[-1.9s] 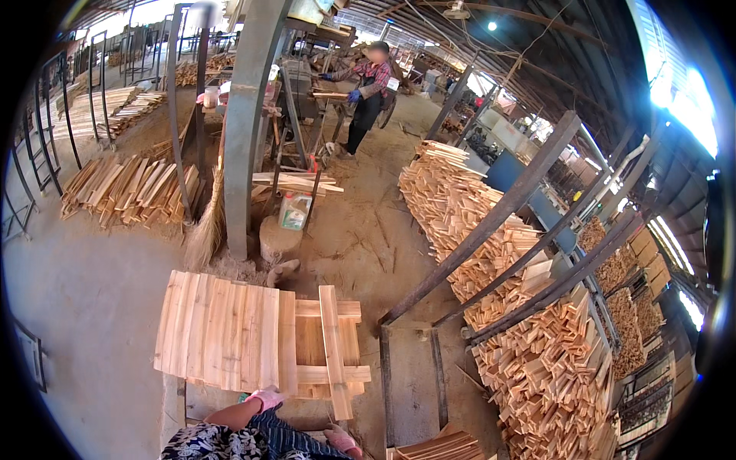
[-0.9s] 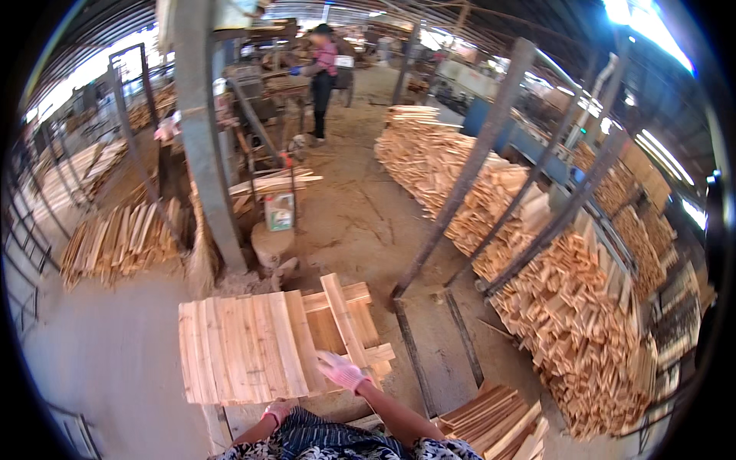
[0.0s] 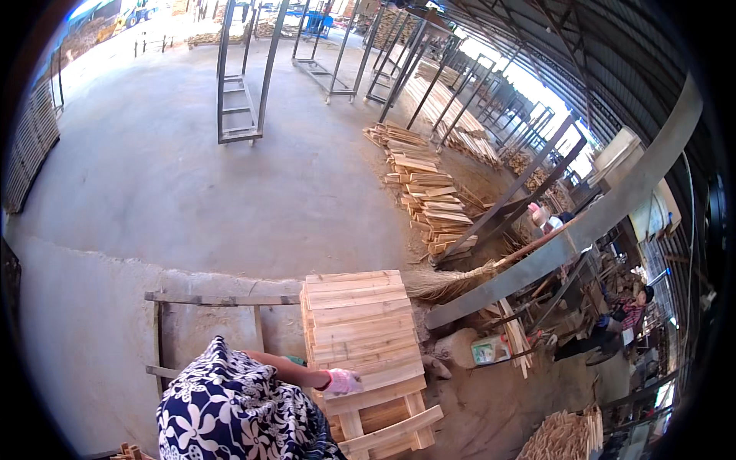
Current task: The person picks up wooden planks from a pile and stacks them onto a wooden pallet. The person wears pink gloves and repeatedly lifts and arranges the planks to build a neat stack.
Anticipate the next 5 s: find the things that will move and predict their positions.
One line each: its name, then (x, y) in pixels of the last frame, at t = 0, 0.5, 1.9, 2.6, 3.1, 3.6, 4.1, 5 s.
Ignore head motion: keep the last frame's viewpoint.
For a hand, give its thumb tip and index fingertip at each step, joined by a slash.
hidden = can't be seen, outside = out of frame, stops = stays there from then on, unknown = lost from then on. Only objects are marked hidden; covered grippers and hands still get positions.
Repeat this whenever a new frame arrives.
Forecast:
left hand: (367, 392)/(362, 392) (335, 402)/(334, 400) (314, 380)/(312, 376) (322, 380)/(318, 379) (317, 403)/(315, 399) (306, 379)/(307, 374) (312, 382)/(309, 379) (312, 382)/(311, 380)
right hand: (332, 426)/(333, 427) (298, 427)/(303, 425) (266, 438)/(269, 437) (296, 430)/(301, 431) (281, 438)/(285, 440) (303, 448)/(310, 450) (306, 418)/(313, 417) (260, 449)/(262, 452)

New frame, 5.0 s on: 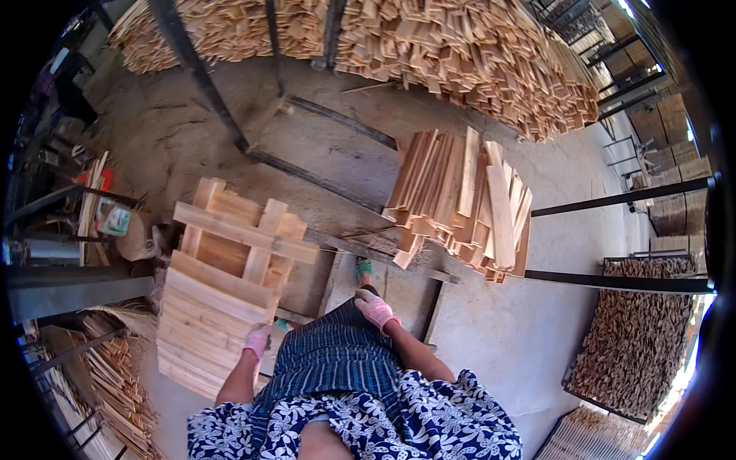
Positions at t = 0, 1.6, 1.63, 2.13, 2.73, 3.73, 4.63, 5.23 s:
pair of pale wooden planks: (500, 216) (503, 196) (502, 197) (448, 164) (367, 208) (199, 389) (217, 372) (210, 372)
knotted yellowish plank: (468, 170) (468, 170) (468, 170) (468, 170) (456, 198) (250, 307) (265, 325) (253, 318)
left hand: (269, 327)/(269, 325) (378, 278)/(372, 278) (382, 276)/(376, 275) (414, 232)/(399, 221) (372, 247)/(361, 255) (235, 338)/(248, 336) (236, 320)/(245, 304) (232, 320)/(245, 318)
right hand: (356, 299)/(357, 289) (488, 220)/(506, 208) (486, 221)/(504, 209) (420, 194)/(426, 185) (454, 199)/(454, 201) (271, 324)/(272, 304) (251, 333)/(256, 328) (246, 338)/(254, 322)

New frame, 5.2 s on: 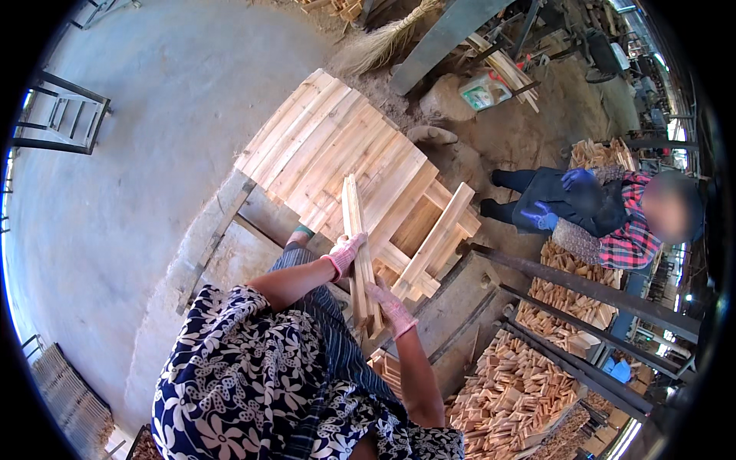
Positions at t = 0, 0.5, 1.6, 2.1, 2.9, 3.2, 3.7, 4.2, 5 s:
long pale wooden plank: (435, 243) (435, 243) (431, 244) (428, 250) (352, 161) (355, 117) (353, 113) (366, 118) (371, 122)
pair of pale wooden planks: (357, 253) (349, 255) (350, 191) (345, 201) (281, 230) (274, 217) (276, 211) (276, 203) (287, 230)
knotted yellowish plank: (367, 270) (354, 271) (342, 195) (341, 201) (287, 238) (282, 229) (284, 225) (283, 215) (289, 243)
left hand: (365, 234)/(356, 238) (353, 222)/(352, 232) (348, 198)/(329, 172) (343, 194)/(323, 172) (283, 231)/(270, 231) (276, 225)/(270, 226) (278, 221)/(280, 222) (279, 209)/(279, 210) (289, 244)/(299, 237)
right hand: (366, 284)/(364, 273) (348, 297)/(358, 276) (405, 256)/(429, 255) (420, 247)/(440, 246) (364, 190)/(374, 158) (369, 145)/(373, 114) (372, 143)/(374, 112) (375, 136)/(378, 108) (335, 289)/(336, 256)

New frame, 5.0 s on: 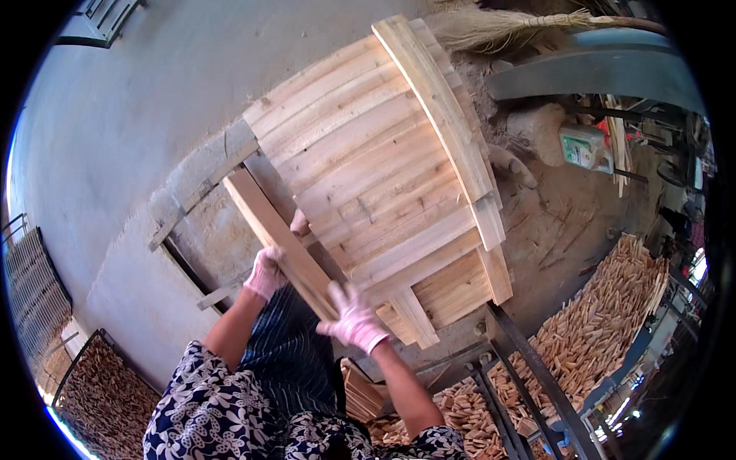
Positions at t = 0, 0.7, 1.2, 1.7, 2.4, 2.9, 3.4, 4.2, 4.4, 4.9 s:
pair of pale wooden planks: (282, 247) (314, 165) (323, 176) (338, 199) stops
knotted yellowish plank: (284, 247) (316, 170) (317, 178) hidden hidden hidden hidden hidden hidden hidden
bunch of tan wooden planks: hidden hidden hidden (361, 394) (361, 394) (360, 389) (367, 383) (343, 387) (339, 381) (372, 380)
bunch of light brown planks: hidden hidden hidden hidden (333, 408) (335, 411) (330, 405) (328, 397) (321, 386) (361, 394)
single reddish-tan plank: hidden hidden hidden hidden hidden (368, 382) (385, 378) (384, 372) stops
left hand: (282, 254)/(298, 244) (305, 202)/(327, 174) (303, 175)/(331, 170) (328, 203)/(357, 189) (318, 394)/(329, 385) (324, 373)/(351, 373) (339, 368)/(362, 357) (322, 382)/(316, 371) (310, 379)/(308, 373) (337, 389)/(340, 366)
right hand: (321, 329)/(337, 284) (350, 246)/(354, 211) (351, 231)/(341, 202) (301, 317)/(312, 306) (305, 395)/(304, 399) (327, 401)/(316, 411) (319, 396)/(309, 403) (309, 399)/(304, 397) (308, 390)/(305, 382) (337, 407)/(338, 395)

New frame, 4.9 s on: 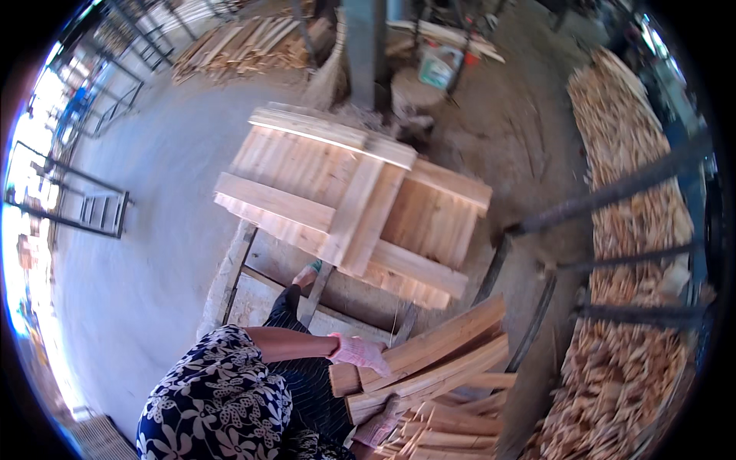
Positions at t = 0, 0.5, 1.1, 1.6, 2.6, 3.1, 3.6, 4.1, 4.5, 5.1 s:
bunch of tan wooden planks: (420, 347) (303, 168) (290, 174) (290, 174) (283, 180) (285, 184) (284, 173) (284, 182) (311, 173) (313, 194)
bunch of light brown planks: (431, 379) (454, 239) (454, 244) (435, 238) (456, 248) (423, 235) (400, 225) stops
left hand: (385, 376)/(385, 358) (292, 221)/(281, 214) (326, 208)/(332, 187) (351, 161)/(372, 140) (289, 185)/(270, 159) (291, 187)/(273, 160) (291, 178)/(274, 151) (292, 186)/(276, 161) (319, 191)/(314, 165) (324, 201)/(308, 168)
right hand: (396, 397)/(404, 393) (430, 276)/(455, 273) (431, 249)/(459, 238) (395, 234)/(422, 223) (442, 236)/(474, 231) (415, 214)/(439, 213) (371, 211)/(373, 195) (307, 169)/(316, 173) (417, 253)/(432, 247) (436, 244)/(447, 238)

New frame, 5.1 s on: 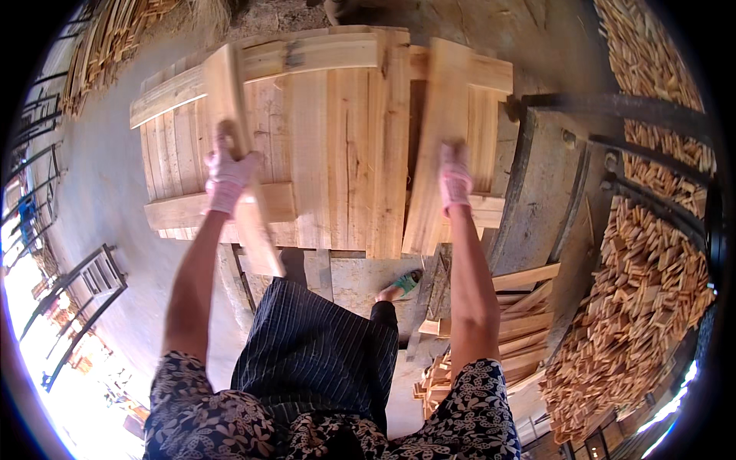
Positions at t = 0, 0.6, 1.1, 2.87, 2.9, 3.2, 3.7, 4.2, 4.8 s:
bunch of tan wooden planks: (239, 161) (472, 148) (444, 144) (445, 153) stops
bundle of orange-tan planks: hidden hidden (540, 324) (535, 347) (535, 349) (531, 342) (521, 352) (496, 346) (188, 156)
bundle of pale knotted planks: hidden hidden (543, 343) (512, 362) (511, 362) (508, 360) (508, 334) (488, 323) (367, 170)
left hand: (260, 158)/(220, 126) (495, 159)/(470, 111) (401, 174)/(407, 143) (490, 335)/(487, 313) (490, 338)/(486, 317) (472, 340)/(472, 318) (465, 346)/(462, 329) (442, 361)/(432, 335) (222, 235)/(202, 223)
right hand: (441, 150)/(454, 136) (485, 155)/(489, 141) (441, 134)/(460, 136) (499, 355)/(503, 370) (497, 354)/(502, 370) (498, 358)/(506, 371) (486, 350)/(493, 344) (473, 353)/(487, 333) (358, 241)/(393, 196)

